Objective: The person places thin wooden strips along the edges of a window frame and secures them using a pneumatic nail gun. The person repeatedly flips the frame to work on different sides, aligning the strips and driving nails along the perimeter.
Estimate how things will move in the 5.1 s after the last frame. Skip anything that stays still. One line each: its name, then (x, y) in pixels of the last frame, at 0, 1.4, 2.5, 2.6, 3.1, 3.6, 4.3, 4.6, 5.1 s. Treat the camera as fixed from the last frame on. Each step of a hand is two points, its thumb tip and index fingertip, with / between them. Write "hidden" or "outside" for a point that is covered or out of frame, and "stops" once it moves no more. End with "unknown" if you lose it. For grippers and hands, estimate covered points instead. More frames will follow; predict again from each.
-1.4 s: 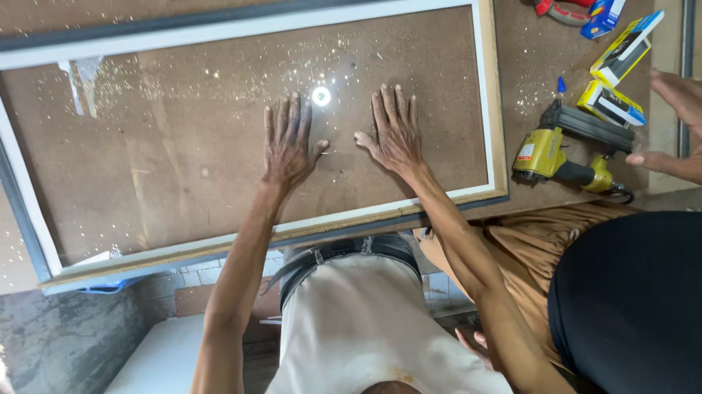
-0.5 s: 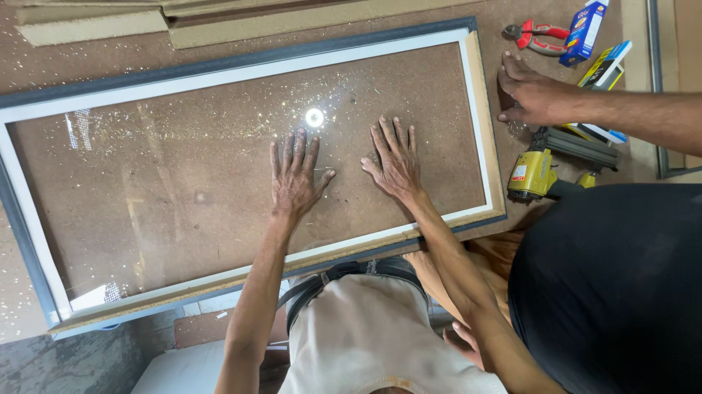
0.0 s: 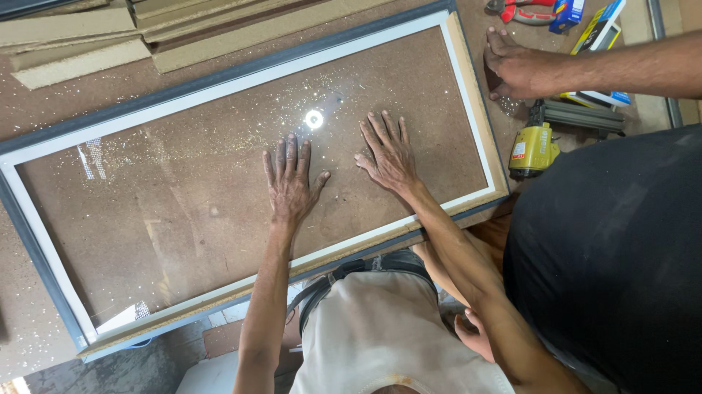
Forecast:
grey and white glazed window frame: (258, 181) (267, 168) (281, 141) stops
yellow pneumatic nail gun: (548, 140) (548, 140) (571, 135) (568, 133) (566, 129) (566, 131) (570, 130) (567, 131) (562, 129)
long wooden strip: (280, 27) (280, 27) (314, 26) (314, 30) (313, 41) (270, 48) (261, 85) (271, 84) (298, 55)
left hand: (329, 174)/(306, 141) (252, 86)/(243, 70) (275, 48)/(273, 32) (271, 47)/(270, 35) (297, 62)/(287, 45) (240, 46)/(247, 51) (275, 75)/(273, 78) (283, 80)/(282, 79) (492, 246)/(546, 188)
right hand: (354, 159)/(362, 122) (484, 161)/(504, 142) (572, 147)/(590, 137) (562, 147)/(586, 127) (560, 143)/(587, 122) (555, 151)/(582, 121) (560, 145)/(581, 129) (559, 146)/(577, 131) (554, 144)/(586, 120)

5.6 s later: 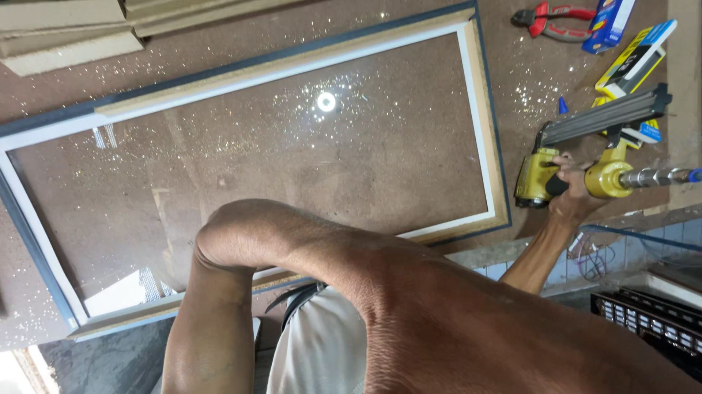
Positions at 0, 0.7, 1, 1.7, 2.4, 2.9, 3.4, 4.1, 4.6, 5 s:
yellow pneumatic nail gun: (578, 162) (576, 166) (567, 167) (589, 167) (491, 83) (494, 80) (488, 83) (421, 86) (419, 92) (371, 97)
long wooden strip: (287, 66) (287, 66) (287, 66) (283, 87) (276, 95) (276, 93) (281, 91) (285, 87) (284, 85) (290, 64)
left hand: outside outside (391, 144)/(426, 100) (344, 62)/(349, 63) (347, 71)/(365, 62) (350, 72)/(366, 64) (354, 70)/(369, 63) (339, 69)/(351, 68) (337, 68)/(348, 68) (275, 72)/(276, 71)
right hand: (569, 170)/(607, 152) (568, 175)/(606, 155) (556, 174)/(587, 160) (580, 188)/(592, 190) (490, 99)/(500, 88) (491, 92)/(501, 83) (485, 104)/(496, 99) (421, 104)/(432, 84) (420, 113)/(430, 92) (369, 115)/(378, 104)

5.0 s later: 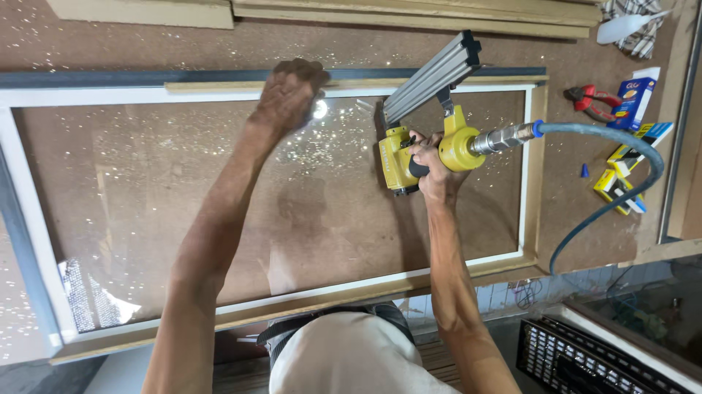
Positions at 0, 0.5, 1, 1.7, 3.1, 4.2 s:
yellow pneumatic nail gun: (430, 134) (417, 130) (412, 136) (313, 134) (315, 134) (303, 116)
long wooden strip: (356, 83) (363, 89) (365, 89) (370, 85) (369, 77) (369, 77)
short wooden strip: (143, 13) (143, 13) (143, 13) (143, 13) (187, 16) (113, 79)
left hand: (326, 83)/(324, 81) (310, 90)/(325, 93) (307, 92)/(319, 93) (246, 90)/(259, 87) (182, 12)/outside (102, 66)/(115, 60)
right hand: (424, 150)/(436, 141) (414, 144)/(422, 137) (408, 151)/(421, 141) (309, 152)/(321, 136) (310, 146)/(324, 134) (297, 130)/(314, 111)

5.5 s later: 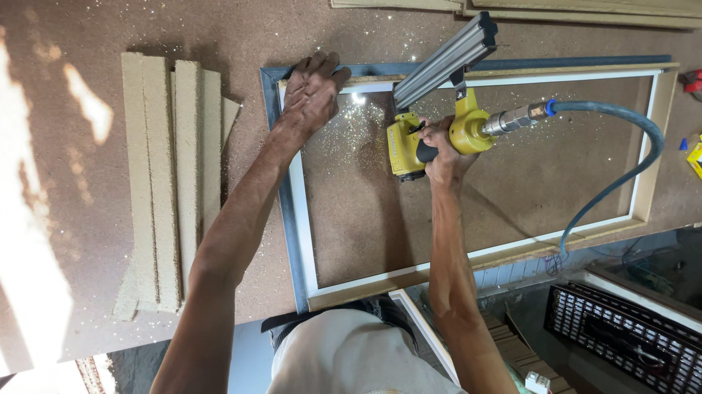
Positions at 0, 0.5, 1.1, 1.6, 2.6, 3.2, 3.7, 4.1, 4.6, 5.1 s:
yellow pneumatic nail gun: (441, 118) (441, 124) (390, 122) (389, 120) (404, 97) (391, 97) (395, 97) (393, 90) (324, 53) (325, 65)
short wooden strip: (342, 80) (344, 81) (336, 80) (339, 81) (307, 53) stops
medium wooden strip: (189, 175) (189, 175) (189, 175) (189, 175) (145, 167) (224, 177) (269, 174) (269, 176) (275, 179) (277, 188)
left hand: (327, 89)/(344, 74) (325, 90)/(342, 78) (318, 83)/(329, 74) (321, 88)/(333, 77) (139, 136)/(147, 147) (215, 167)/(209, 160) (267, 178)/(253, 161) (266, 167)/(255, 155) (273, 181)/(260, 157) (273, 182)/(264, 159)
right hand: (431, 133)/(446, 122) (434, 138)/(447, 127) (382, 140)/(393, 129) (384, 141)/(392, 131) (409, 107)/(422, 77) (392, 112)/(399, 93) (397, 116)/(403, 92) (400, 108)/(401, 95) (332, 66)/(334, 64) (341, 79)/(348, 77)

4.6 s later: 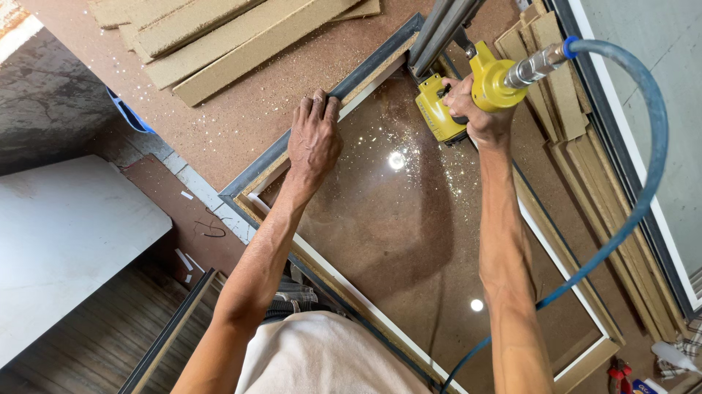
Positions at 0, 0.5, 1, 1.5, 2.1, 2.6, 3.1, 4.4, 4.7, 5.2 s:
yellow pneumatic nail gun: (463, 82) (456, 88) (456, 91) (405, 126) (408, 125) (351, 178) (331, 179) outside outside outside
medium wooden strip: (335, 113) (329, 120) (330, 115) (331, 115) (334, 115) (329, 113) (330, 107) (318, 128) stops
left hand: (318, 123)/(332, 98) (319, 122)/(333, 101) (318, 122)/(331, 101) (328, 119)/(331, 99) (324, 119)/(333, 100) (274, 168)/(277, 151) (284, 160)/(284, 144) (386, 163)/(393, 151) (515, 195)/(526, 169) (545, 201)/(508, 181)
right hand: (457, 96)/(461, 95) (453, 108)/(459, 112) (455, 113)/(459, 112) (408, 149)/(414, 157) (411, 148)/(416, 156) (358, 200)/(364, 205) (345, 198)/(350, 202) outside outside (381, 347)/(375, 335)

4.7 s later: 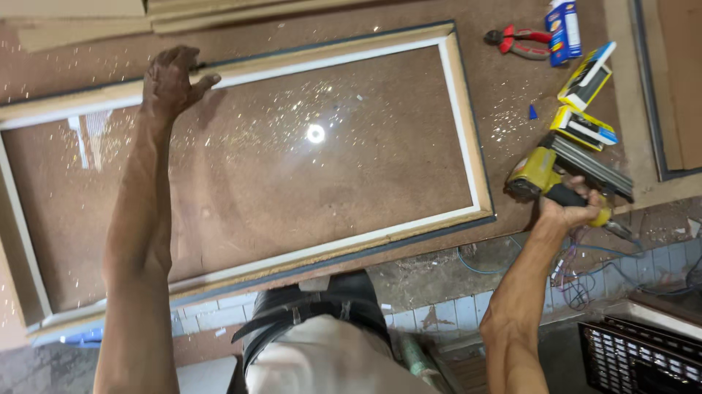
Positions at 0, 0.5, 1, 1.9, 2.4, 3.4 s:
grey and white glazed window frame: (241, 175) (253, 175) (257, 207) outside outside outside
long wooden strip: (287, 60) (287, 60) (265, 76) hidden hidden hidden
left hand: (223, 77)/(201, 55) (238, 50)/(227, 74) (162, 100)/(175, 113) (366, 351)/(372, 334) outside outside
right hand: (607, 184)/(598, 187) (349, 267)/(349, 264) (393, 302)/(361, 285) outside outside outside

